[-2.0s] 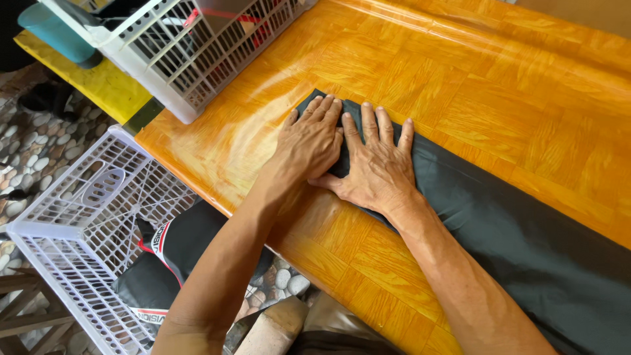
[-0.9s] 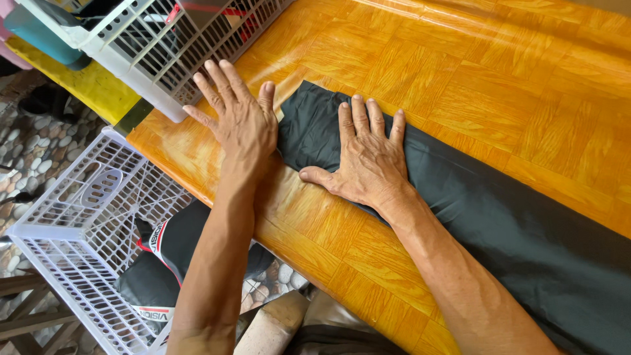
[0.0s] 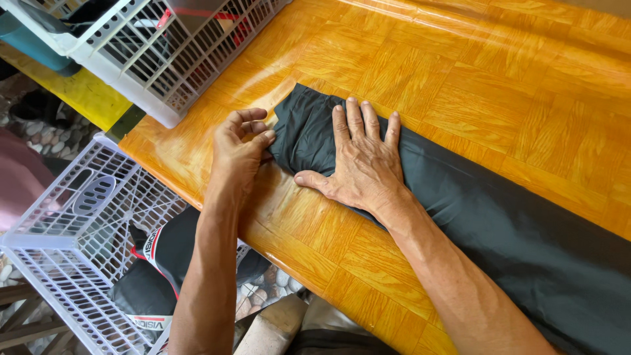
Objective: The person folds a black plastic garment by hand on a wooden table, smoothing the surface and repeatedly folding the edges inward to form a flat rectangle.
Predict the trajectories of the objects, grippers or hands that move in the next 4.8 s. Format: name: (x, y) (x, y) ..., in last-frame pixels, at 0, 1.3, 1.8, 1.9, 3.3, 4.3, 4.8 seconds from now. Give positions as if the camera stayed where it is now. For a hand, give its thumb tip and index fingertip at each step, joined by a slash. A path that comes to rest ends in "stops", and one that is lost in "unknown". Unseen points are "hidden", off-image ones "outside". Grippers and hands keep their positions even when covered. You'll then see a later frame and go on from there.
black plastic garment: (513, 237) (555, 259) (592, 274) (588, 277) (558, 269) (537, 251) (528, 241)
left hand: (272, 138)/(266, 121) (364, 168)/(371, 123) (463, 302)/(520, 225) (463, 295)/(521, 242) (482, 291)/(519, 235) outside outside
right hand: (296, 184)/(340, 112) (487, 333)/(520, 238) (502, 319)/(534, 242) (506, 320)/(537, 247) (575, 285)/outside outside outside

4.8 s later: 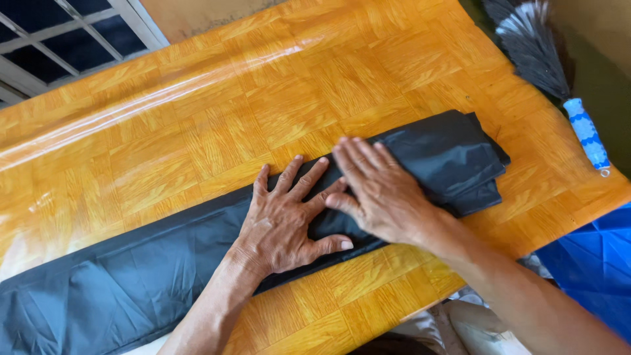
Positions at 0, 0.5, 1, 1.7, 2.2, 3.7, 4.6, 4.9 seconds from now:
black plastic garment: (237, 239) (240, 239) (241, 241) (247, 242) (281, 228) (272, 226) (280, 226) (273, 230)
left hand: (351, 251)/(348, 184) (351, 250)/(348, 186) (352, 252)/(347, 186) (367, 229)/(361, 179) (264, 237)/(236, 190) (414, 219)/(415, 166) (410, 216)/(413, 156) (415, 221)/(412, 160)
right hand: (331, 206)/(336, 150) (378, 175)/(398, 129) (385, 183)/(402, 127) (380, 197)/(397, 129) (386, 199)/(397, 129) (394, 193)/(404, 135) (383, 190)/(393, 140) (382, 180)/(393, 129)

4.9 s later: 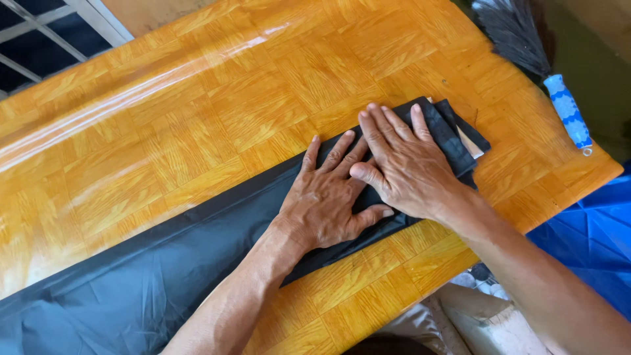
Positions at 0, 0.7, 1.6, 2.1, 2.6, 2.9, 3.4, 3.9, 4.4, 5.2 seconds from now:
left hand: (391, 217)/(384, 152) (390, 217)/(388, 158) (389, 214)/(394, 162) (395, 249)/(394, 161) (367, 234)/(383, 171) (361, 212)/(368, 204) (396, 237)/(369, 213) (385, 215)/(393, 159) (386, 225)/(397, 177) (388, 226)/(399, 183)
right hand: (354, 176)/(362, 119) (502, 118)/(492, 118) (467, 196)/(499, 158) (456, 179)/(490, 150) (443, 159)/(479, 121) (465, 193)/(455, 202) (432, 176)/(439, 190) (423, 173)/(425, 147) (458, 119)/(443, 121) (396, 110)/(447, 132)

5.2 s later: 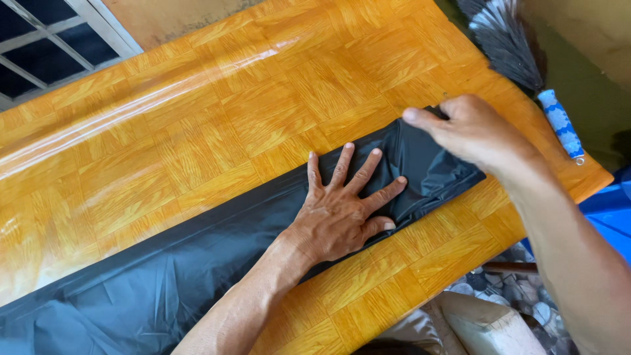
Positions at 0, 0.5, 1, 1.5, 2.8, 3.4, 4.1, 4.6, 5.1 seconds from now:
black plastic garment: (251, 242) (249, 244) (247, 246) (251, 246) (266, 236) (262, 240) (252, 246) (232, 250) (228, 252)
left hand: (395, 229)/(405, 187) (395, 226)/(403, 185) (397, 232)/(404, 188) (398, 232)/(406, 186) (401, 212)/(398, 165) (399, 211)/(393, 163) (391, 211)/(385, 155) (376, 153)/(358, 121) (352, 165)/(360, 166)
right hand: (403, 119)/(451, 140) (410, 137)/(443, 136) (414, 139)/(389, 115) (382, 161)/(400, 121) (469, 133)/(490, 123) (439, 184)/(459, 137) (413, 187)/(421, 177) (371, 211)/(359, 179) (365, 161)/(356, 135)

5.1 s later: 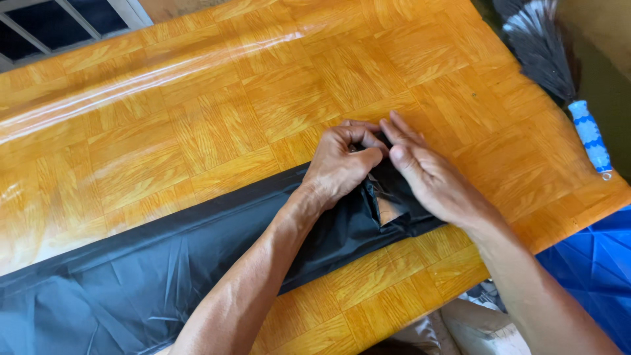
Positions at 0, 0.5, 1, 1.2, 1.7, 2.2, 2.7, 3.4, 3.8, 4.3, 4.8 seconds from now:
black plastic garment: (242, 237) (231, 247) (229, 247) (227, 245) (212, 252) (217, 249) (219, 250) (226, 253) (221, 249) stops
left hand: (377, 158)/(386, 161) (328, 111)/(337, 104) (355, 116)/(351, 110) (364, 145)/(366, 127) (355, 208)/(359, 173) (333, 200)/(325, 143) (347, 203)/(353, 163) (353, 214)/(377, 187) (350, 211)/(375, 185) (349, 212)/(373, 188) (339, 209)/(372, 186)
right hand: (394, 155)/(383, 128) (365, 179)/(362, 138) (357, 185)/(354, 143) (360, 184)/(356, 151) (358, 185)/(358, 142) (343, 204)/(337, 160) (353, 199)/(351, 155) (366, 208)/(379, 140) (400, 163)/(393, 137) (369, 182)/(381, 135) (414, 190)/(444, 148)

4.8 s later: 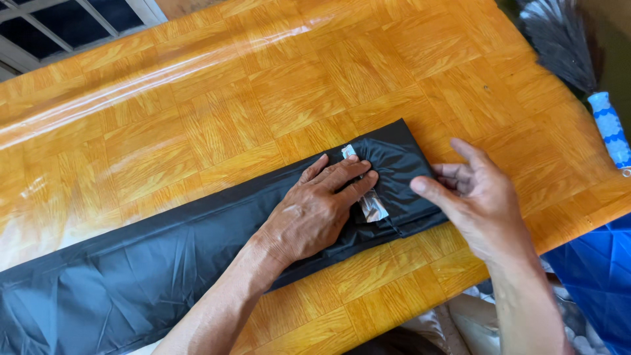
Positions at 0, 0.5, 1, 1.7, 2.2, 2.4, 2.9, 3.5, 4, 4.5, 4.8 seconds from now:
black plastic garment: (227, 243) (217, 248) (192, 263) (158, 277) (150, 289) (149, 285) (164, 252) (156, 254) (147, 261) stops
left hand: (344, 206)/(376, 183) (349, 203)/(370, 177) (348, 233)/(340, 187) (324, 244)/(318, 220) (293, 267)/(303, 242) (306, 261)/(302, 247) (312, 249)/(291, 237) (286, 262)/(282, 238) (288, 251)/(274, 205) (295, 249)/(273, 208) (288, 241)/(274, 216)
right hand: (418, 187)/(452, 144) (377, 205)/(402, 177) (371, 217)/(384, 198) (346, 245)/(319, 204) (359, 268)/(303, 216) (364, 263)/(301, 211) (366, 234)/(302, 197) (339, 242)/(281, 206) (321, 258)/(283, 210) (317, 185)/(310, 152) (312, 190)/(307, 157)

